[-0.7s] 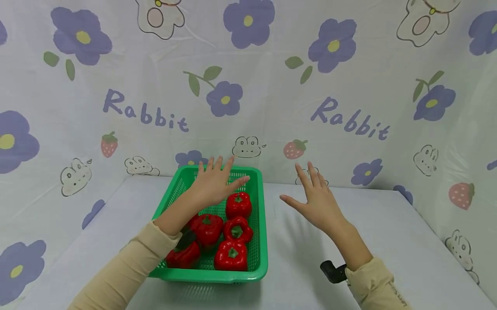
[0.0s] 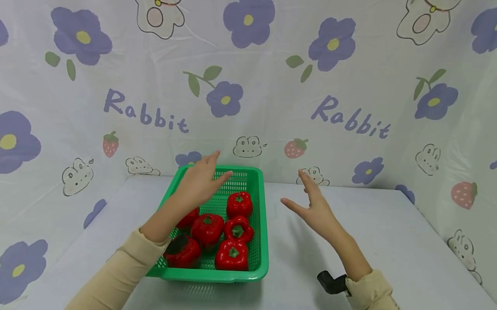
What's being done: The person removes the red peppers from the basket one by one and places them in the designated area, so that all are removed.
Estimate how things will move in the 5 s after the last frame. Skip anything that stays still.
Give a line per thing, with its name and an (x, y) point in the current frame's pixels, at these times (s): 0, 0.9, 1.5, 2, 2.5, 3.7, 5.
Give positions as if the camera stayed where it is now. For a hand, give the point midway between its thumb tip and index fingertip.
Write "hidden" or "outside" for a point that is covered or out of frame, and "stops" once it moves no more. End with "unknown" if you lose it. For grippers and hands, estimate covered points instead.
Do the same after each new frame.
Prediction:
left hand: (232, 161) (196, 168) (173, 184) (170, 196) (173, 198) (177, 199) (177, 200)
right hand: (291, 181) (286, 185) (279, 190) (275, 192) (267, 194) (241, 201) (216, 218)

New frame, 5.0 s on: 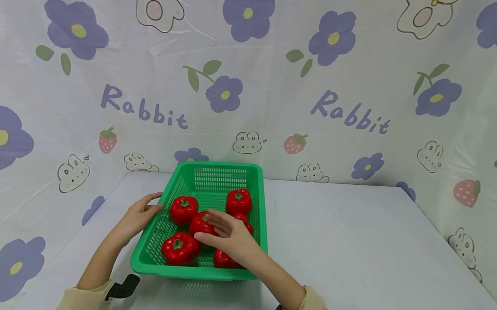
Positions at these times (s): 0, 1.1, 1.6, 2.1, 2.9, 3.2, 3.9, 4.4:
right hand: (212, 214) (198, 224) (195, 228) (192, 231) (189, 237) stops

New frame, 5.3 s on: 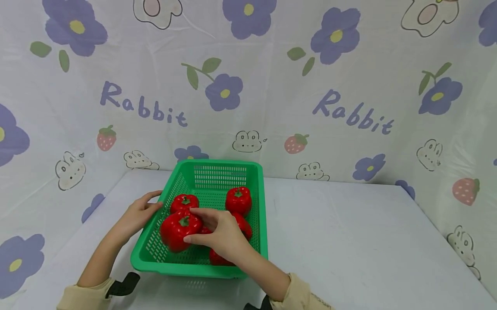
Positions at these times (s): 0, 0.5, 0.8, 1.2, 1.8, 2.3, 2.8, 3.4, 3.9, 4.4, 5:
red bell pepper: (181, 231) (193, 222) (208, 207) (227, 196) (258, 184) (275, 185) (285, 192) (292, 203) (295, 208) (296, 213) (294, 213)
right hand: (197, 215) (211, 207) (225, 196) (242, 187) (272, 179) (288, 180) (297, 185) (301, 195) (303, 200) stops

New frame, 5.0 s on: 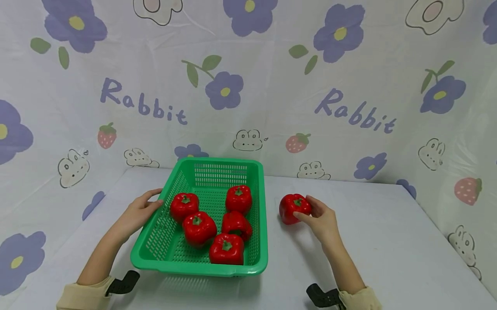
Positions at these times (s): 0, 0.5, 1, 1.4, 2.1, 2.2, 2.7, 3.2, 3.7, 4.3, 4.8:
right hand: (301, 200) (300, 200) (299, 200) (300, 198) (293, 190) (290, 190) (272, 195) (256, 203) (241, 214) (232, 224) (232, 230)

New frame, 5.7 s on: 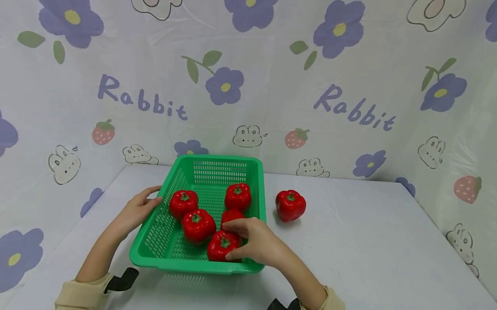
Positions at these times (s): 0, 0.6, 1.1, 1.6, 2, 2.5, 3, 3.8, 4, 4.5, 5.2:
red bell pepper: (224, 246) (221, 240) (234, 218) (267, 194) (294, 182) (320, 183) (328, 197) (327, 205) stops
right hand: (230, 231) (232, 223) (247, 202) (278, 184) (304, 174) (328, 174) (333, 186) (330, 194) (328, 194) (326, 190) (303, 179)

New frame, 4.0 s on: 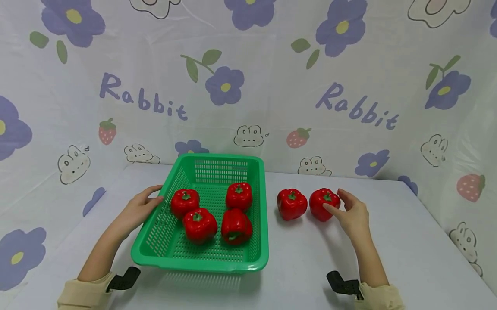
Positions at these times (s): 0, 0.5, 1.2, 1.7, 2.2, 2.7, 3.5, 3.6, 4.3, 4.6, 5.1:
right hand: (330, 193) (327, 189) (304, 178) (280, 179) (260, 183) (240, 190) (212, 208) (212, 209) (211, 215) stops

